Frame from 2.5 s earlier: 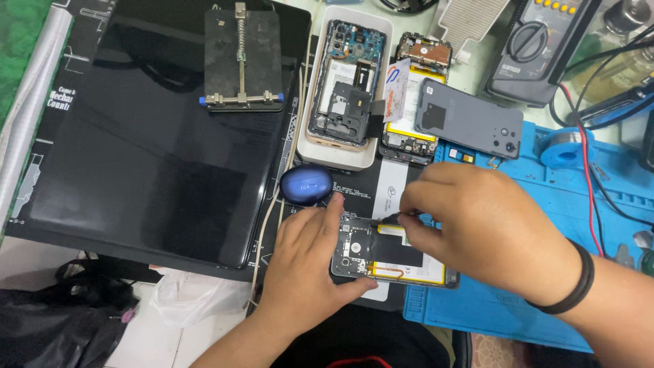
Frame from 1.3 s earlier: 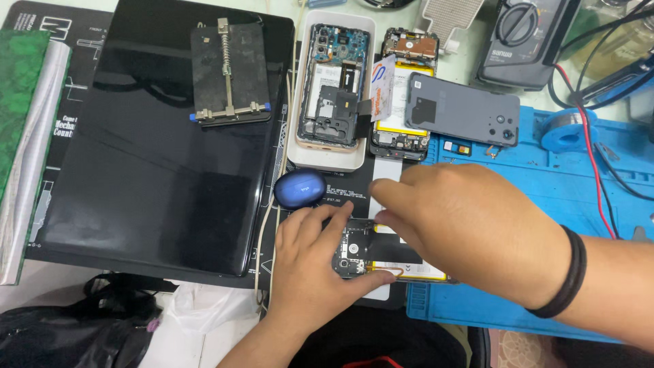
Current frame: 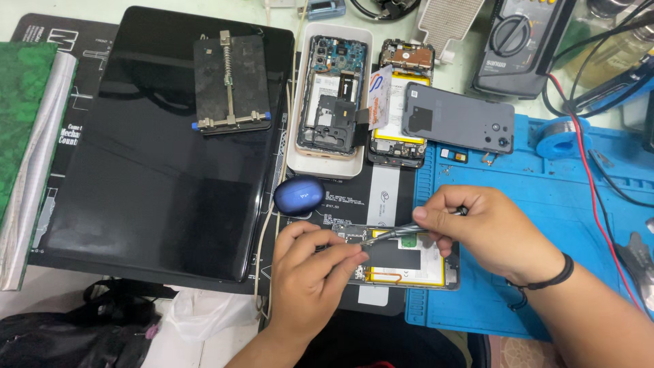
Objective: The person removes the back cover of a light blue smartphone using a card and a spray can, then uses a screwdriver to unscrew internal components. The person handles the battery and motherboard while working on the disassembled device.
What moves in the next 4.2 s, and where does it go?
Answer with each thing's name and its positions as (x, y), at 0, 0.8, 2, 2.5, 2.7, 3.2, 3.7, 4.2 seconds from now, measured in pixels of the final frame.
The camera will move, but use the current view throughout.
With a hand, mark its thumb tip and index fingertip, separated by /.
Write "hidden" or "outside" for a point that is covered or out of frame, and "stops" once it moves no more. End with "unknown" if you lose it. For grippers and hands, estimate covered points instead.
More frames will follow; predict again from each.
slim dark precision screwdriver: (411, 228) (394, 249) hidden (418, 230) (417, 231) (382, 219) hidden hidden
left hand: (361, 256)/(355, 246) (383, 295)/(356, 219) (384, 292)/(357, 225) (359, 259)/(355, 245) (360, 257)/(356, 239) (383, 286)/(316, 200) (378, 301)/(317, 208) (376, 295)/(311, 203)
right hand: (422, 214)/(423, 227) (402, 258)/(412, 246) (385, 287)/(395, 256) (429, 231)/(429, 225) (419, 234)/(420, 226) (387, 222)/(393, 213) (354, 234)/(337, 220) (357, 246)/(316, 218)

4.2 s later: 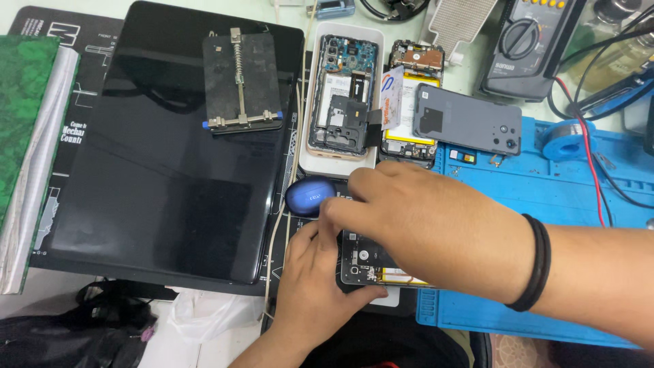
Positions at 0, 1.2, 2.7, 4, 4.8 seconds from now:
slim dark precision screwdriver: hidden (391, 207) (404, 208) (412, 205) (419, 215)
left hand: (384, 296)/(321, 203) (379, 271)/(324, 203) (383, 275)/(329, 204) (390, 272)/(350, 217) (360, 242)/(355, 235)
right hand: (373, 247)/(332, 219) (401, 199)/(399, 203) (411, 201)/(414, 205) (424, 195)/(424, 198) (427, 210)/(430, 210)

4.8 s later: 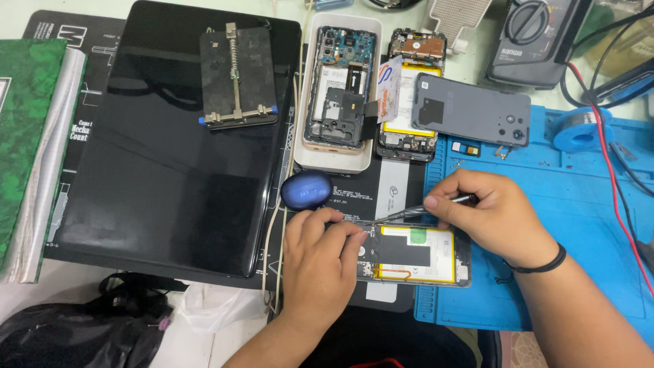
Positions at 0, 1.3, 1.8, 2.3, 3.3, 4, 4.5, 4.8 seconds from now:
slim dark precision screwdriver: (422, 210) hidden hidden hidden (370, 236) hidden hidden hidden
left hand: (360, 237)/(355, 230) (324, 231)/(320, 200) (322, 231)/(324, 199) (324, 230)/(324, 200) stops
right hand: (431, 205)/(434, 205) (381, 250)/(381, 243) (358, 236)/(368, 215) (360, 234)/(372, 220) (380, 244)/(385, 232) (378, 252)/(345, 240) (373, 258)/(366, 233) (388, 254)/(384, 240)

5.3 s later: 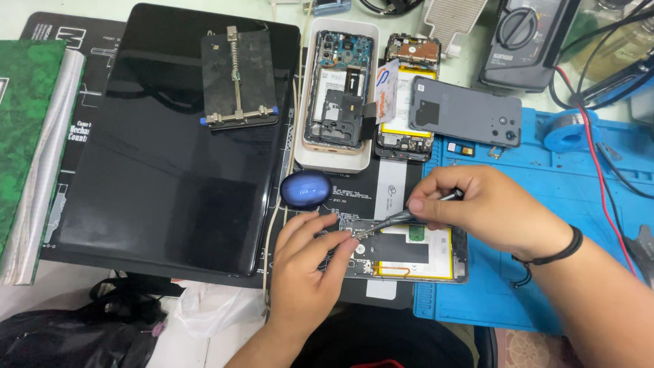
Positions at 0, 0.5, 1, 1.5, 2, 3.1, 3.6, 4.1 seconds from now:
slim dark precision screwdriver: (409, 215) (400, 231) hidden hidden hidden (378, 233) (384, 222) (390, 218)
left hand: (352, 247)/(346, 233) (382, 272)/(344, 210) (385, 284)/(327, 195) (379, 270)/(332, 199) (384, 281)/(334, 204) (382, 280)/(334, 206) (382, 279)/(333, 203) (381, 278)/(331, 201)
right hand: (418, 209)/(411, 209) (396, 228)/(401, 224) (369, 254)/(381, 242) (354, 267)/(344, 257) (372, 268)/(327, 247) (375, 220)/(392, 231) (380, 212)/(398, 225) (393, 216)/(402, 220)

